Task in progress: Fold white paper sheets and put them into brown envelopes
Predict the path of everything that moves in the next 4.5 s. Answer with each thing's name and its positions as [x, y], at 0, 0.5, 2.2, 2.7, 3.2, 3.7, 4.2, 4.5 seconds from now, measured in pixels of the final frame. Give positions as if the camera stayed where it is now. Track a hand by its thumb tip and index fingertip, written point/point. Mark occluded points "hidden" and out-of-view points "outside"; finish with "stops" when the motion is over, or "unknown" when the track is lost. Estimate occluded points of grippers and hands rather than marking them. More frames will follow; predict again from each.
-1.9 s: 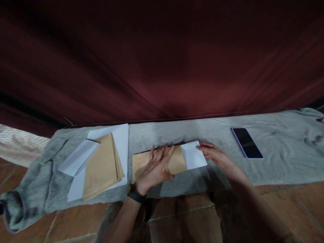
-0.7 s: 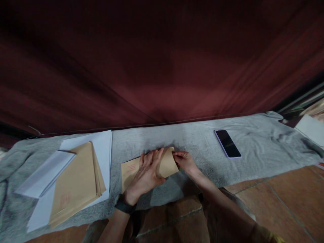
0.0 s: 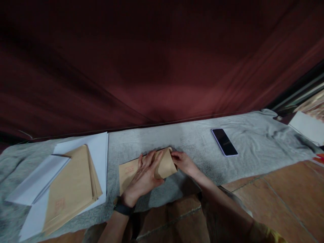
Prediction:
brown envelope: [148, 170] [150, 168] [151, 170] [163, 162] [167, 160] stops
brown envelope: [69, 188] [69, 188] hidden [54, 186] [55, 185] [64, 183] [74, 180] [74, 180]
right hand: [170, 159]/[168, 161] [173, 162]/[169, 157] [173, 161]/[170, 159] [183, 152]/[182, 153] [187, 150]/[187, 151] [188, 149]/[188, 151] [188, 149]/[186, 149] [188, 150]/[184, 148]

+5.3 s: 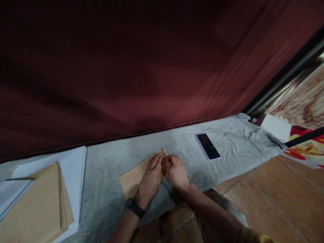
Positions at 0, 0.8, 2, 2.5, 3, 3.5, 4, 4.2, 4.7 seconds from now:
brown envelope: [143, 177] [144, 177] [148, 180] [189, 149] [188, 150] [190, 150] [193, 150] stops
left hand: [159, 169]/[164, 156] [169, 161]/[167, 151] [171, 150]/[172, 153] [190, 171]/[198, 175] [181, 164]/[177, 158] [187, 163]/[183, 160] [190, 164]/[187, 160] [193, 164]/[190, 160] [193, 163]/[191, 160]
right hand: [170, 166]/[165, 159] [164, 180]/[166, 165] [181, 156]/[178, 156] [198, 149]/[195, 153] [197, 152]/[195, 153] [207, 150]/[210, 142] [206, 153]/[212, 142] [207, 152]/[215, 141] [207, 152]/[212, 143]

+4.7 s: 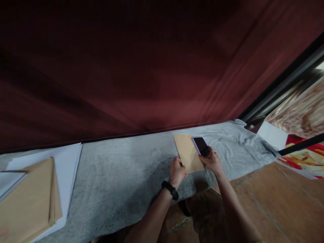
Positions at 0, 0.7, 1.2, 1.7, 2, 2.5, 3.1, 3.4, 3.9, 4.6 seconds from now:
brown envelope: [26, 201] [26, 201] [26, 201] [8, 219] outside [96, 196] [107, 191] [113, 186] [123, 190] [124, 196]
brown envelope: hidden hidden hidden hidden hidden [96, 198] [108, 192] [115, 187] [126, 193] [126, 197]
left hand: [186, 166]/[184, 163] [105, 173]/[97, 166] [16, 236]/outside outside outside [63, 209]/[62, 211] [90, 201]/[88, 199] [91, 200]/[87, 201] [99, 201]/[105, 190] [111, 192]/[113, 190]
right hand: [201, 156]/[206, 147] [188, 155]/[190, 148] [142, 187]/[134, 182] [142, 186]/[134, 182] [141, 186]/[133, 182] [142, 167]/[139, 166] [139, 162]/[140, 153] [141, 166]/[144, 154] [145, 166]/[143, 165] [142, 166]/[144, 169]

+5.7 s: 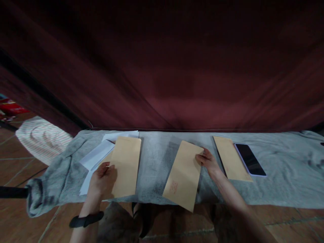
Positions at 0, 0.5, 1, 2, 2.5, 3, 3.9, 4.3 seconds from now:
brown envelope: [125, 167] [118, 168] [111, 168] stops
brown envelope: [184, 175] [186, 177] [180, 169] [174, 162] [174, 164] [175, 166] [172, 170] [170, 169]
right hand: [196, 156]/[198, 149] [195, 156]/[200, 157] [195, 157]/[200, 157] [197, 160]/[195, 159] [196, 166]/[195, 164] [195, 166]/[192, 163] [187, 165]/[187, 157] [192, 164]/[188, 164]

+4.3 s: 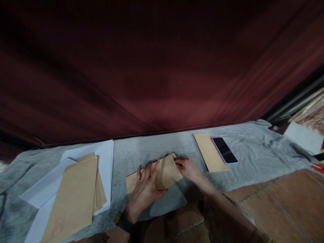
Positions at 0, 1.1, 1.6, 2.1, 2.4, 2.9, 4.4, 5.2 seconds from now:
brown envelope: [74, 197] [74, 197] [74, 197] [74, 197] [71, 198] [51, 208] [53, 201] [53, 201]
brown envelope: [154, 178] [157, 180] [158, 181] [159, 181] [160, 181] [156, 187] stops
stack of brown envelopes: [86, 192] [86, 192] [86, 192] [86, 192] [81, 195] [61, 204] [62, 199] [62, 199]
white paper sheet: [104, 169] [104, 169] [104, 169] [104, 169] [104, 169] [104, 169] [168, 173] [165, 176]
left hand: [161, 191]/[158, 162] [162, 194]/[163, 165] [161, 192]/[154, 163] [68, 189]/[46, 189] [103, 187]/[89, 178] [87, 195]/[77, 182] [142, 174]/[146, 169] [142, 184]/[145, 176]
right hand: [177, 166]/[172, 168] [173, 164]/[170, 169] [172, 167]/[171, 166] [173, 166]/[173, 168] [175, 165]/[174, 164] [161, 166]/[156, 162] [184, 164]/[185, 164] [183, 173]/[177, 167]

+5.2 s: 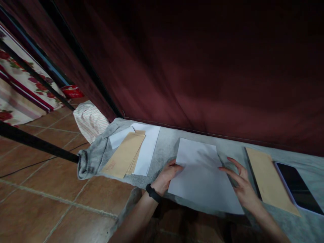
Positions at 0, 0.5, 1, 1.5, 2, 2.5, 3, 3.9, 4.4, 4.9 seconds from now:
white paper sheet: [203, 173] [200, 164] [196, 156] [195, 159] stops
left hand: [184, 170]/[186, 164] [178, 168]/[182, 160] [186, 156]/[185, 159] [181, 156]/[180, 160] [180, 156]/[178, 161] [180, 156]/[180, 161] [181, 157]/[179, 159] [187, 163]/[192, 154] [195, 168]/[196, 156] [200, 166]/[199, 156]
right hand: [226, 181]/[219, 171] [218, 177]/[213, 177] [214, 162]/[211, 163] [215, 162]/[213, 167] [214, 160]/[214, 165] [214, 160]/[215, 165] [214, 160]/[215, 165] [214, 161]/[217, 165] stops

